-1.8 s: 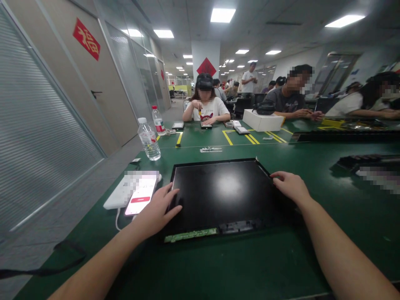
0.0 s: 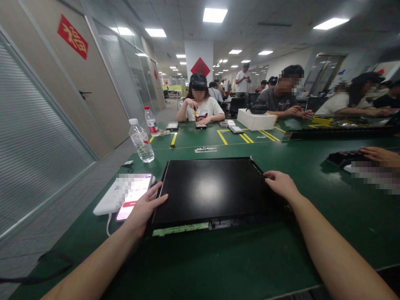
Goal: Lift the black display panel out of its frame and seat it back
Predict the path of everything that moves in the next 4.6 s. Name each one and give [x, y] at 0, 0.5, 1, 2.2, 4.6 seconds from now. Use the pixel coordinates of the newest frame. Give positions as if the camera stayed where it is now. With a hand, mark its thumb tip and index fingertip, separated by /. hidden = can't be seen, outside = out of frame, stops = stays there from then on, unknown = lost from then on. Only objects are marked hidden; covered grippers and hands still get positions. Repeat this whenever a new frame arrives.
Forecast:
black display panel: [214, 188] [216, 189] [215, 189] [214, 187] [293, 159]
left hand: [169, 195]/[162, 183] [172, 201]/[171, 187] [174, 196]/[171, 183] [171, 193]/[168, 177] [184, 217]/[188, 200]
right hand: [267, 179]/[263, 177] [267, 180]/[264, 178] [266, 180]/[262, 178] [265, 180]/[261, 175] [315, 165]/[321, 168]

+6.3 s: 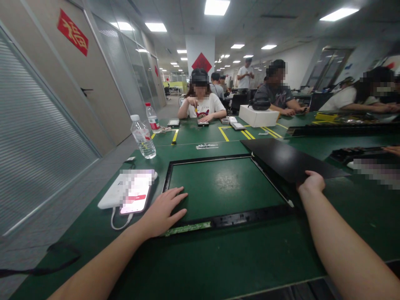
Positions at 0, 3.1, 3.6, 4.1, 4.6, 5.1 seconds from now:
black display panel: hidden hidden hidden [224, 174] [209, 177] [204, 177]
left hand: [184, 210]/[188, 195] [180, 203]/[183, 187] [161, 181]/[163, 174] [159, 183]/[165, 168] [151, 180]/[155, 167] [151, 180]/[155, 166]

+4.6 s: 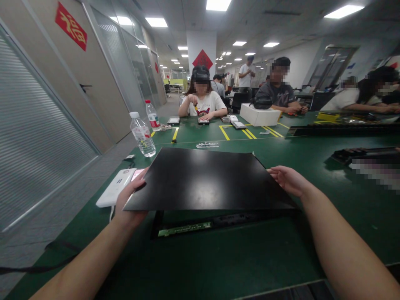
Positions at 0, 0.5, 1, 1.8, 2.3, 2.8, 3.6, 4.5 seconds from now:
black display panel: [209, 177] [204, 176] [210, 178] [214, 181] [214, 181] [216, 182] stops
left hand: [150, 179]/[154, 166] [150, 179]/[154, 165] [159, 184]/[160, 166] [170, 188]/[167, 174] [170, 188]/[168, 175] [170, 189]/[169, 175] [175, 190]/[173, 178] [177, 192]/[173, 179]
right hand: [270, 171]/[261, 171] [270, 169]/[264, 169] [274, 165]/[268, 165] [272, 168]/[271, 167] [273, 170]/[269, 169] [272, 171]/[269, 171] stops

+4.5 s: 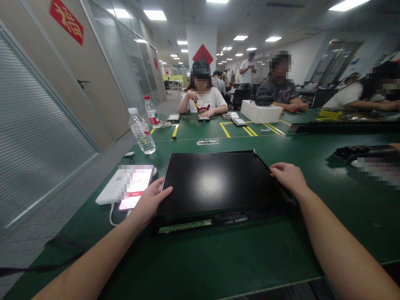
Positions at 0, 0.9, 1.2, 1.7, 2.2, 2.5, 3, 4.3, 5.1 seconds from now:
left hand: [177, 189]/[173, 176] [176, 189]/[171, 177] [176, 189]/[172, 178] [175, 190]/[172, 178] [173, 189]/[170, 175] [170, 185]/[168, 174] [170, 185]/[169, 173] [173, 191]/[170, 183] [173, 191]/[171, 184]

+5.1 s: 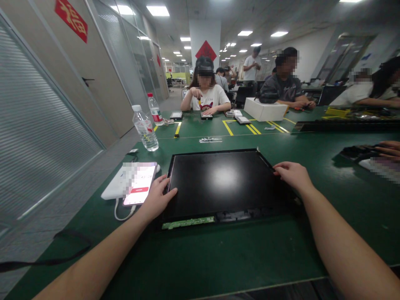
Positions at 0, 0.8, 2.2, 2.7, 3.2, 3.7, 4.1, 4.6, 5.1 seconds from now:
left hand: [176, 188]/[174, 181] [175, 189]/[172, 181] [178, 216]/[188, 194] [179, 212]/[191, 201] [174, 191]/[174, 183] [168, 193]/[174, 183] [168, 191]/[170, 188] [166, 193]/[171, 191] [165, 195]/[173, 192]

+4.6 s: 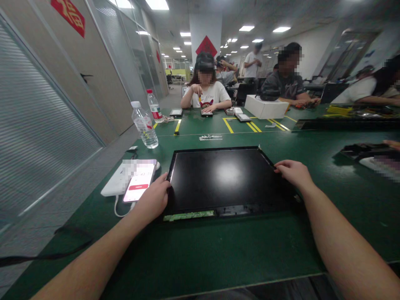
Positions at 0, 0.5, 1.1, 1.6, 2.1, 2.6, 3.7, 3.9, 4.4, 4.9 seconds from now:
left hand: [165, 190]/[171, 189] [165, 192]/[172, 189] [166, 188]/[170, 176] [166, 188]/[173, 175] [170, 183]/[172, 171] [175, 184]/[170, 171] [176, 183]/[176, 169] stops

